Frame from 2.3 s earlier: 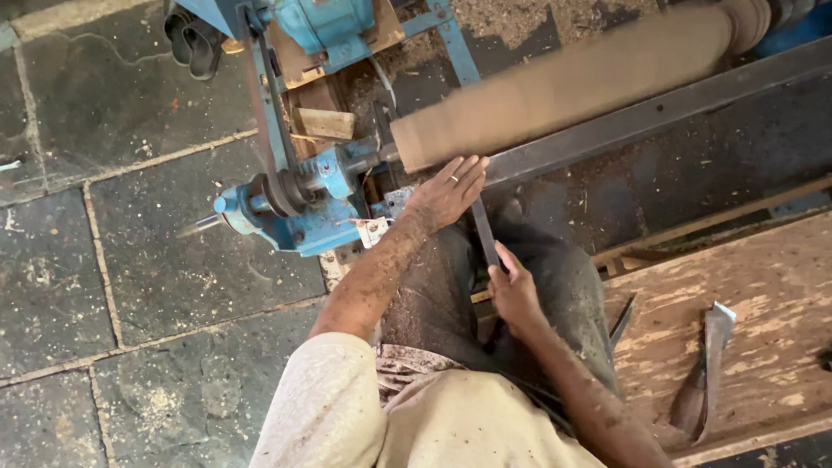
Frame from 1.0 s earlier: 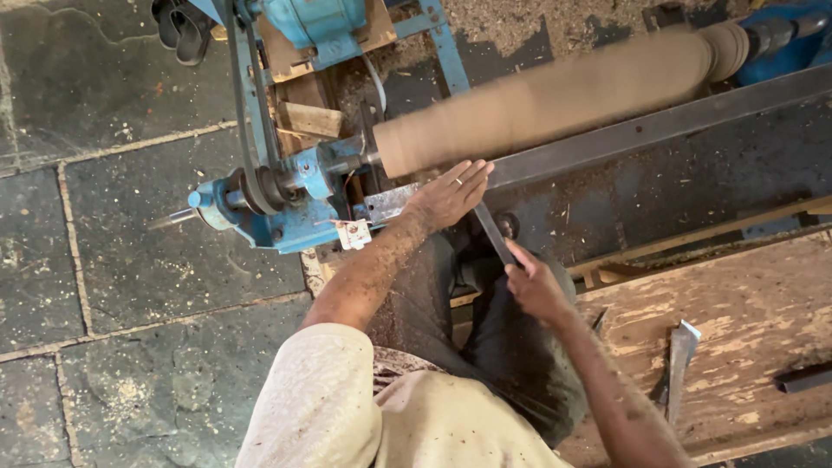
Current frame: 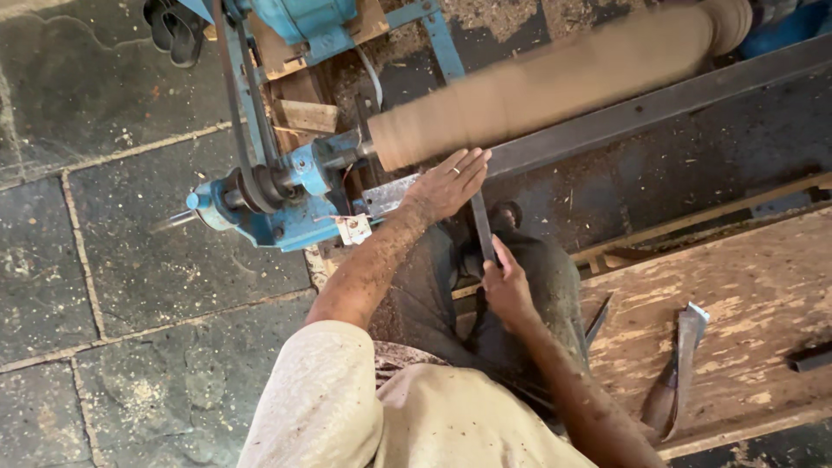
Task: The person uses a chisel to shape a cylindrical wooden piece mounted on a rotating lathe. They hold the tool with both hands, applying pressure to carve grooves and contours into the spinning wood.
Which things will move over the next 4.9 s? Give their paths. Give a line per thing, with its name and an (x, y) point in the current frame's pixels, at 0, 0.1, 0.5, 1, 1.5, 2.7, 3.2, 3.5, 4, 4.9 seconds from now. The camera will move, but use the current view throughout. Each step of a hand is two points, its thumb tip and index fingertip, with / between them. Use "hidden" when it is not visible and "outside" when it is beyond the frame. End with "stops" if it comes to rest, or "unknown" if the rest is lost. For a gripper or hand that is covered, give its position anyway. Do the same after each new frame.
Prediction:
long flat steel chisel: (482, 226) (485, 225) (498, 221) (495, 222) (478, 225) (506, 219) (497, 226) (482, 230) (493, 227) (482, 234)
right hand: (486, 265)/(489, 239) (490, 261)/(491, 234) (515, 255)/(512, 229) (507, 256)/(505, 231) (479, 265)/(484, 241) (529, 252)/(522, 227) (505, 261)/(504, 235) (480, 268)/(486, 243) (501, 264)/(501, 239) (482, 271)/(485, 247)

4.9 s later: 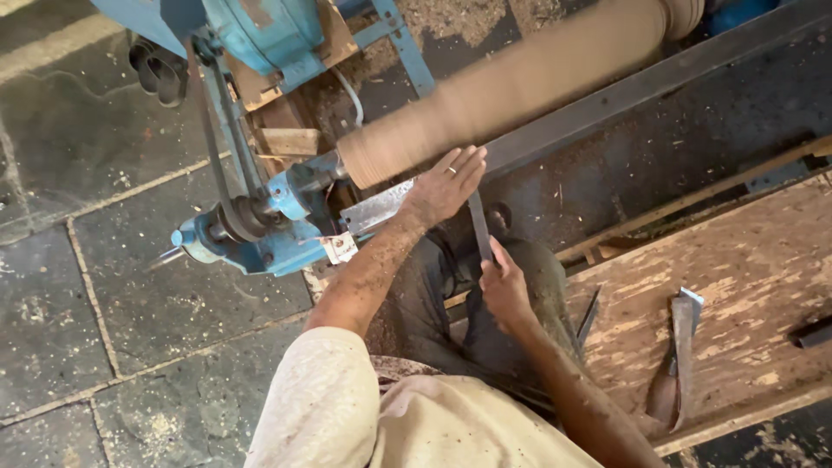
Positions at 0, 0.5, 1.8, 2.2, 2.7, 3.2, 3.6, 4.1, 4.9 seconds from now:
right hand: (484, 264)/(485, 239) (491, 259)/(492, 233) (484, 260)/(485, 235) (475, 261)/(480, 236) (496, 253)/(496, 225) (491, 253)/(489, 228) (471, 257)/(474, 232) (472, 255)/(475, 229) (491, 256)/(491, 228)

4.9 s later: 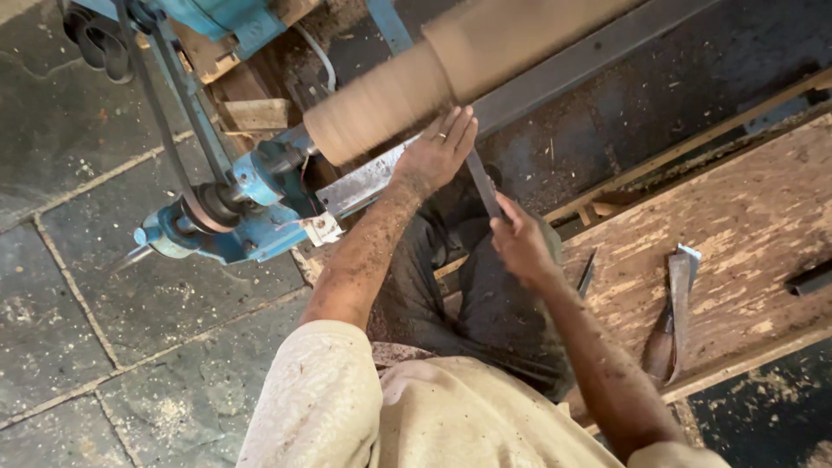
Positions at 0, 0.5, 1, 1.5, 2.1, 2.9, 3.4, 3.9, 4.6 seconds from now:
long flat steel chisel: (484, 186) (484, 180) (487, 180) (479, 193) (471, 208) (467, 201) (517, 179) (521, 172) (489, 185)
left hand: (461, 151)/(470, 118) (461, 148)/(470, 115) (466, 146)/(475, 115) (465, 219)/(463, 199) (455, 171)/(472, 142) (449, 165)/(465, 134) (463, 190)/(475, 161) (478, 181)/(472, 186) (466, 164)/(487, 130)
right hand: (496, 226)/(493, 196) (493, 220)/(491, 192) (492, 218)/(492, 190) (469, 246)/(466, 236) (472, 247)/(476, 218) (467, 241)/(471, 211) (524, 215)/(524, 184) (490, 220)/(512, 195) (499, 219)/(498, 197)

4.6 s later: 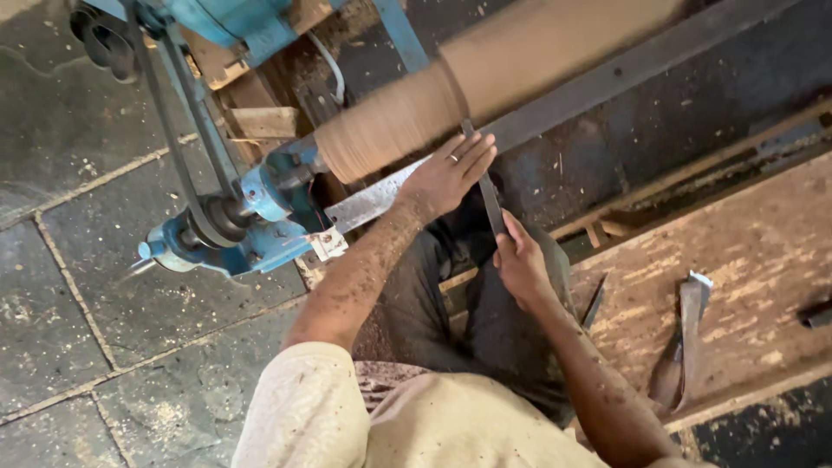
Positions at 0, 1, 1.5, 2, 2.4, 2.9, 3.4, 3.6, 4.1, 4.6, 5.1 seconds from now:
long flat steel chisel: (490, 203) (509, 190) (493, 195) (493, 193) (510, 194) (497, 202) (479, 198) (479, 206) (492, 206) (478, 210) (486, 200)
left hand: (468, 181)/(490, 149) (474, 165)/(482, 139) (474, 168)/(486, 136) (469, 167)/(479, 138) (467, 170)/(466, 147) (468, 169)/(474, 138) (464, 167)/(477, 135) (453, 177)/(463, 146) stops
right hand: (500, 238)/(499, 214) (526, 216)/(518, 197) (499, 228)/(499, 202) (502, 234)/(503, 204) (531, 220)/(522, 190) (504, 234)/(505, 207) (480, 235)/(484, 208) (487, 237)/(488, 209) (508, 234)/(504, 206) (484, 243)/(487, 215) (503, 232)/(501, 205)

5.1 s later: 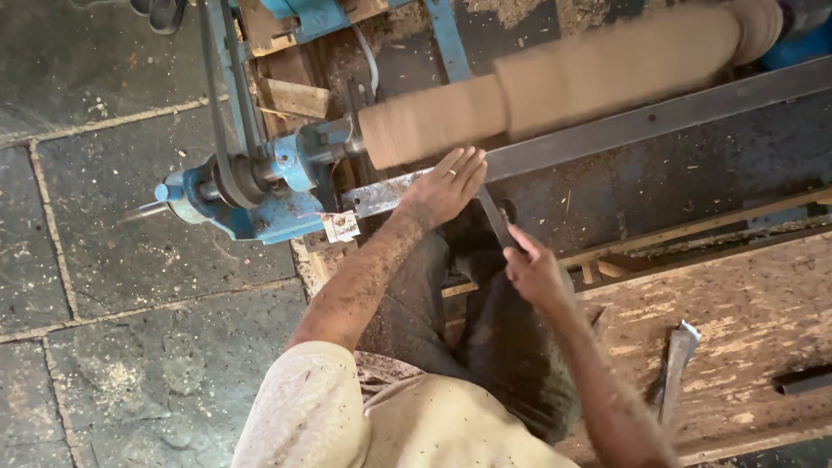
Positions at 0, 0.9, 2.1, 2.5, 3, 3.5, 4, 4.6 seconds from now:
long flat steel chisel: (495, 218) (471, 225) (468, 227) (481, 220) (472, 224) (477, 226) (460, 231) (455, 234)
left hand: (468, 191)/(480, 161) (447, 194)/(465, 165) (450, 195)/(467, 164) (453, 196)/(455, 165) (456, 193)/(476, 162) (458, 194)/(472, 162) (432, 206)/(439, 176) (430, 205)/(439, 174)
right hand: (506, 252)/(506, 227) (473, 259)/(478, 231) (463, 258)/(473, 231) (498, 251)/(495, 223) (470, 259)/(476, 235) (477, 258)/(484, 231) (473, 267)/(472, 239) (463, 267)/(467, 241)

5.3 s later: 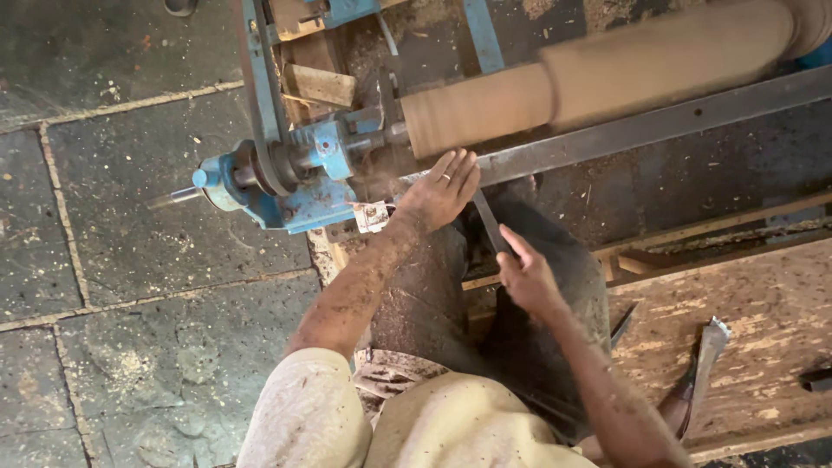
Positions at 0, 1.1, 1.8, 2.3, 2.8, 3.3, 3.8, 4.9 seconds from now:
long flat steel chisel: (490, 224) (485, 219) (478, 228) (490, 227) (493, 218) (494, 214) (468, 233) (484, 220)
left hand: (465, 194)/(472, 165) (476, 184)/(498, 153) (455, 197)/(468, 168) (460, 198)/(466, 169) (460, 190)/(461, 166) (462, 192)/(459, 166) (451, 198)/(461, 171) (457, 199)/(460, 162)
right hand: (498, 256)/(500, 228) (480, 249)/(486, 225) (482, 259)/(486, 229) (502, 256)/(499, 227) (512, 247)/(505, 218) (515, 240)/(506, 213) (469, 268)/(475, 239) (497, 246)/(494, 218)

